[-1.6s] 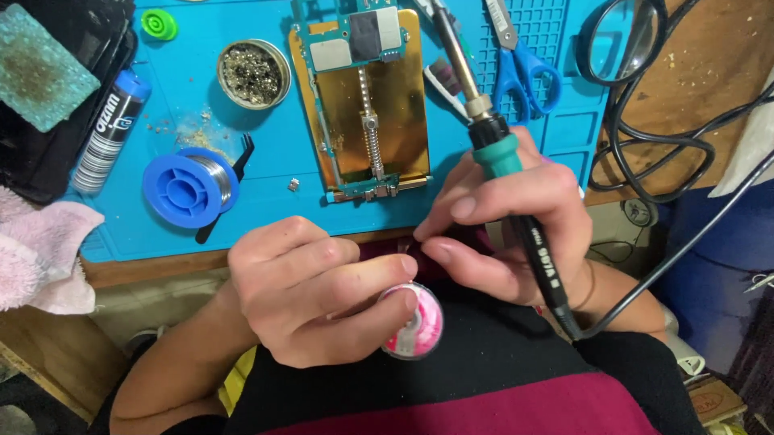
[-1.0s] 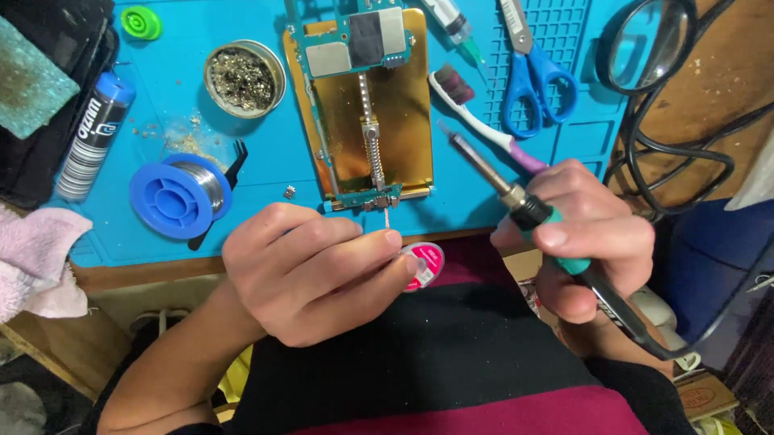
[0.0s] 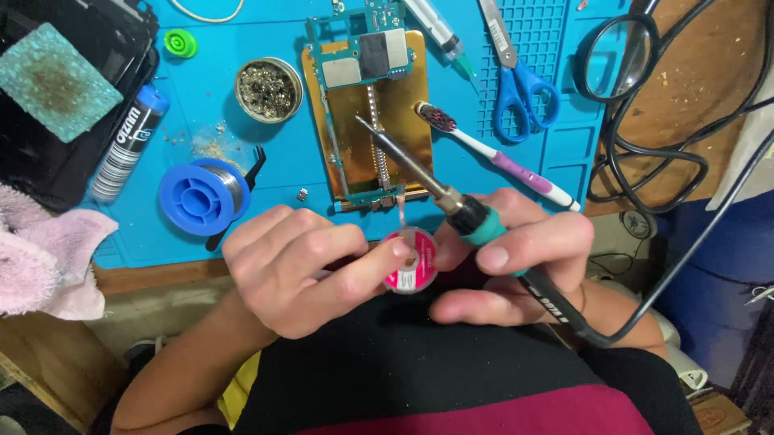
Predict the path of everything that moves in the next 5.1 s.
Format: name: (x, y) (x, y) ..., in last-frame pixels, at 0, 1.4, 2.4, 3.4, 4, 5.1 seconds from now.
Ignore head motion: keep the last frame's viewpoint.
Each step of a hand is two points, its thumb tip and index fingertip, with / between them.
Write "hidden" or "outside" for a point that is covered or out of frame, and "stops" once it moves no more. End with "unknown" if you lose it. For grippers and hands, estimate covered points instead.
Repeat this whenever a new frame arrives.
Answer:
soldering iron with green and black handle: (483, 227) (481, 240) (477, 239) (474, 239) (472, 239) (489, 240)
pink desoldering wick spool: (409, 260) (380, 249) (377, 249) (378, 249) (378, 249) (376, 255)
left hand: (397, 251)/(402, 242) (380, 238)/(365, 253) (371, 237)/(363, 250) (372, 238)/(364, 253) (371, 237)/(363, 250) (368, 242)/(363, 256)
right hand: (442, 311)/(505, 257) (489, 260)/(495, 242) (485, 260)/(494, 241) (484, 260)/(493, 242) (479, 259)/(487, 240) (501, 258)/(520, 241)

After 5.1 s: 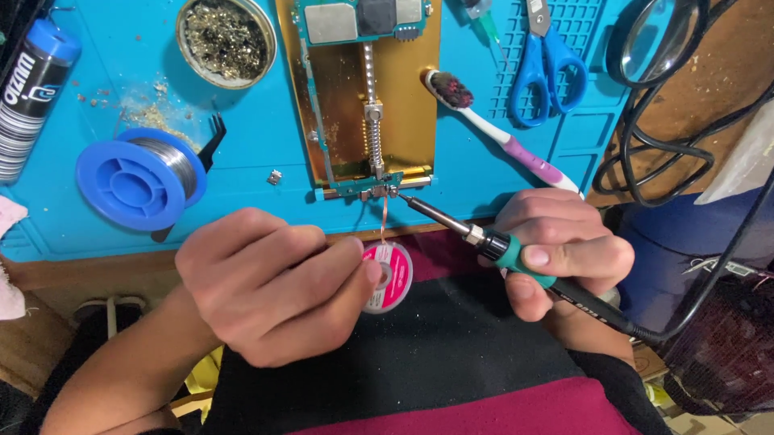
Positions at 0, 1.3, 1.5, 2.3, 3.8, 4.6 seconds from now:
soldering iron with green and black handle: (508, 254) (487, 248) stops
pink desoldering wick spool: (379, 275) (382, 263) stops
right hand: (521, 276)/(546, 259) (496, 272)/(516, 255) stops

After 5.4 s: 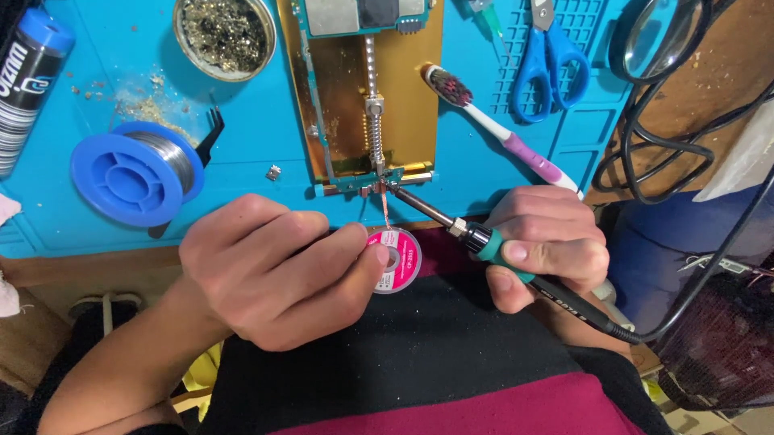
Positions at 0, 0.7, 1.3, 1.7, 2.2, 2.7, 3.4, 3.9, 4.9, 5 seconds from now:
soldering iron with green and black handle: (491, 245) (492, 246) (492, 247) (490, 248) (486, 247) (484, 250) (490, 248) (491, 250) (540, 231) (535, 226)
right hand: (497, 268)/(515, 251) (499, 270)/(522, 254) (500, 272)/(525, 254) (496, 275)/(519, 255) (494, 271)/(516, 253) (490, 270)/(510, 254) (498, 273)/(519, 255) (500, 272)/(523, 256) (616, 286)/(598, 230) (609, 276)/(590, 226)

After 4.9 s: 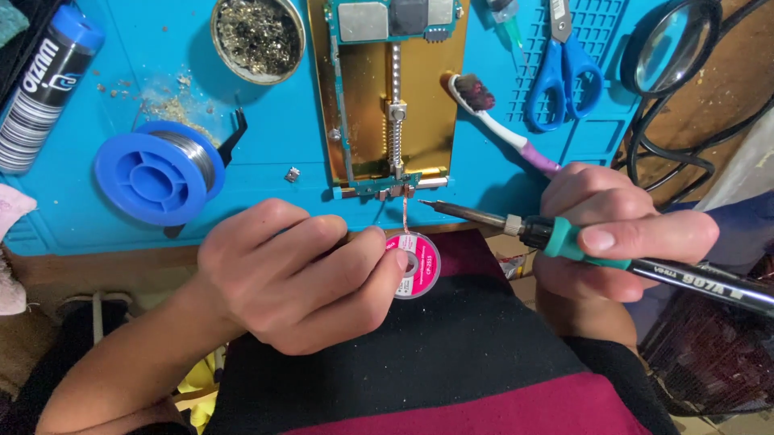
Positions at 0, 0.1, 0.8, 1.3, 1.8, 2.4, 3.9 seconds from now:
soldering iron with green and black handle: (558, 238) (553, 234) (532, 237) (525, 244) (524, 244) (525, 243) (527, 274)
left hand: (385, 257)/(393, 256) (387, 255)/(393, 257) (386, 255)/(392, 257) (386, 259)/(391, 257) (384, 258)/(389, 256) (383, 256)/(388, 254) (394, 278)/(398, 264)
right hand: (634, 293)/(615, 239) (627, 284)/(606, 235) (580, 294)/(588, 245) (566, 303)/(552, 249) (563, 299)/(564, 253) (570, 298)/(569, 255) (517, 290)/(566, 285)

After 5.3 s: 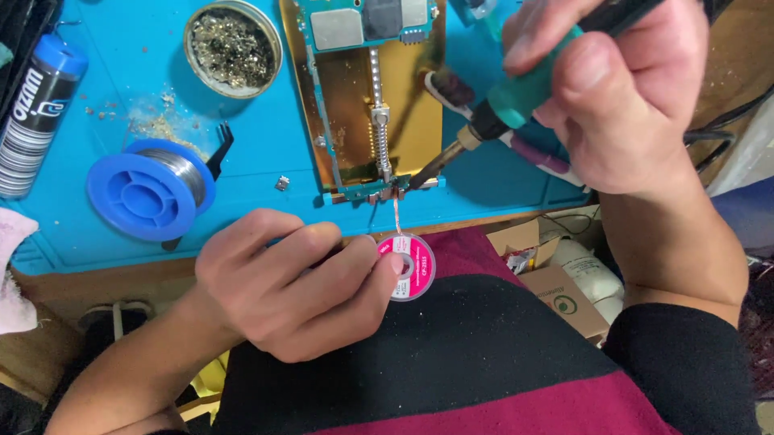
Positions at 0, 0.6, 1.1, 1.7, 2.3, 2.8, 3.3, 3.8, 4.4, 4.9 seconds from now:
soldering iron with green and black handle: (509, 104) (495, 113) (493, 115) (492, 117) (490, 122) (491, 126) (496, 128) (503, 127) (492, 128) (491, 128)
right hand: (582, 54)/(525, 59) (552, 74)/(508, 68) (559, 79)/(511, 71) (559, 77)/(510, 75) (553, 84)/(508, 82) (559, 92)/(515, 82) (566, 97)/(519, 86) (577, 97)/(522, 83) (557, 94)/(514, 84) (552, 95)/(510, 85)

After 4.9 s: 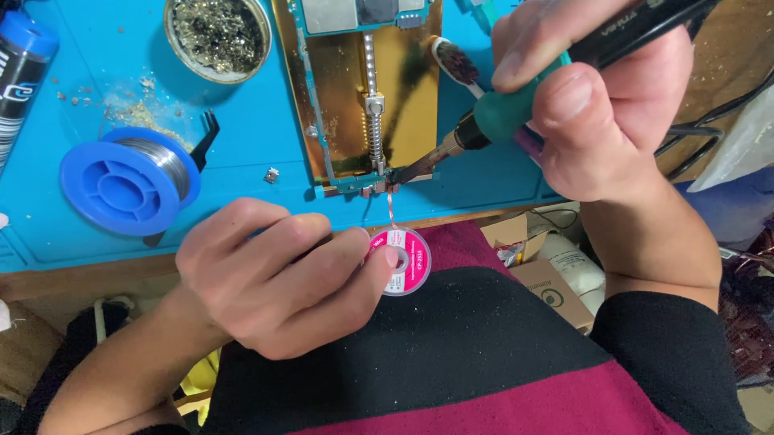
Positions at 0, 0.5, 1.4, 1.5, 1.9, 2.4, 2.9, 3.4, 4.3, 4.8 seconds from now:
soldering iron with green and black handle: (496, 116) (500, 114) (508, 134) (510, 128) (506, 130) (561, 81) (695, 228) (554, 244) (556, 243) (509, 247)
pink desoldering wick spool: (398, 260) (403, 267) (408, 281) (408, 279) (408, 279) (396, 306) (373, 284) (394, 275) (390, 271) (392, 265)
left hand: (372, 261)/(381, 259) (380, 258)/(386, 259) (393, 265)/(393, 274) (393, 262)/(393, 271) (390, 257)/(391, 269) (373, 303)/(388, 296) (345, 286)/(355, 279) (378, 274)/(381, 272) (368, 270)/(379, 264) (373, 256)/(378, 259)
right hand: (564, 80)/(515, 71) (576, 75)/(524, 67) (579, 103)/(517, 81) (583, 92)/(516, 78) (578, 97)/(519, 73) (682, 32)/outside (659, 272)/(738, 233) (571, 265)/(605, 248) (555, 274)/(603, 252) (515, 271)/(540, 252)

